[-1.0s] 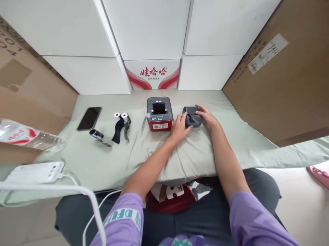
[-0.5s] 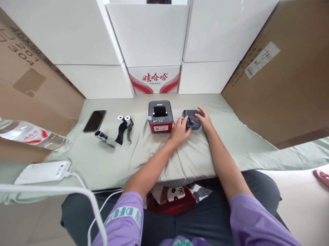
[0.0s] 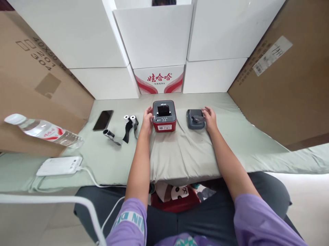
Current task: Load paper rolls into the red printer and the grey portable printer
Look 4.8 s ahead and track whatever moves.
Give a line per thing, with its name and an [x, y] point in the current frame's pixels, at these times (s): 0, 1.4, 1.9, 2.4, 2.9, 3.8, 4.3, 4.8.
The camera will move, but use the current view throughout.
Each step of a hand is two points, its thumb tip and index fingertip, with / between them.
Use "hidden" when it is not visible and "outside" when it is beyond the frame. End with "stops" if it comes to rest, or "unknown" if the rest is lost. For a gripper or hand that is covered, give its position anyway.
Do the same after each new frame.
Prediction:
grey portable printer: [196, 119] [179, 122] stops
thin black paper roll with scuffed tail: hidden [164, 108] [109, 105] [109, 118] [113, 123] [113, 126] stops
white paper roll with black tail: [127, 121] [127, 121] [127, 121] hidden hidden [130, 106] [166, 109] [166, 112]
right hand: [203, 111]/[204, 107] [170, 110]/[166, 111] [101, 99]/[108, 96] [106, 120]/[106, 118] [112, 125]/[110, 122] [128, 105]/[130, 100] [168, 108]/[167, 105] [168, 112]/[166, 109]

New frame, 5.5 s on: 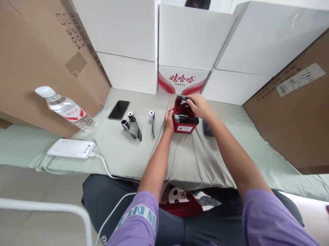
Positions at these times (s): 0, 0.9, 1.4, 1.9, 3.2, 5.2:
grey portable printer: [208, 128] [212, 125] stops
white paper roll with grey tail: [152, 116] [152, 116] [152, 116] [152, 116] [152, 116] [205, 101]
right hand: [187, 99]/[184, 96] [212, 115]/[218, 108] unknown

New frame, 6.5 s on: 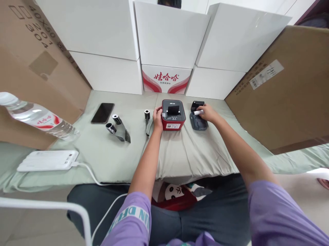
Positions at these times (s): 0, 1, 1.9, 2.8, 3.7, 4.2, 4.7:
white paper roll with black tail: hidden hidden hidden [171, 110] [168, 101] [129, 115] [144, 111]
right hand: [200, 115]/[196, 111] [201, 116]/[198, 116] [183, 116]/[184, 106] [178, 118]/[181, 110] stops

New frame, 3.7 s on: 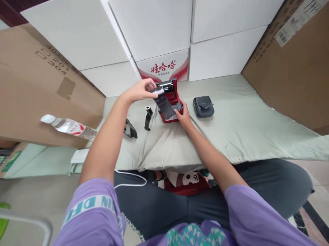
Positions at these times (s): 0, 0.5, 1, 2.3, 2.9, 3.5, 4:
white paper roll with black tail: [160, 94] [130, 114] [144, 108] hidden hidden hidden hidden
black paper roll with white core: [149, 111] [149, 111] [149, 111] [159, 90] [167, 103] [169, 103] [170, 105]
left hand: [156, 99]/[156, 92] [136, 109]/[130, 106] [149, 109]/[145, 108] [163, 97]/[158, 89] [166, 104]/[170, 101] [168, 105]/[172, 105] [168, 83]/[166, 80]

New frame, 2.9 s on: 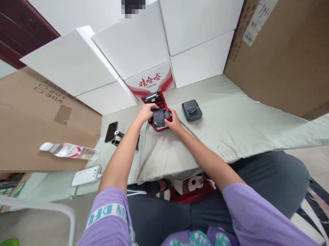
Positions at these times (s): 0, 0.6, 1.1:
left hand: [156, 113]/[159, 109] [158, 114]/[163, 113] [152, 95]/[151, 92]

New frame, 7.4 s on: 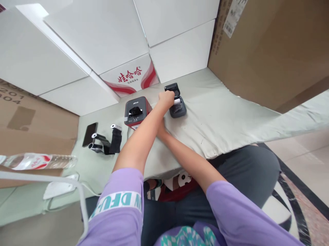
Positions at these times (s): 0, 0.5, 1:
white paper roll with grey tail: [176, 102] [144, 83] [119, 124]
left hand: [171, 102]/[173, 100] [142, 85]/[141, 82] [121, 125]/[120, 122]

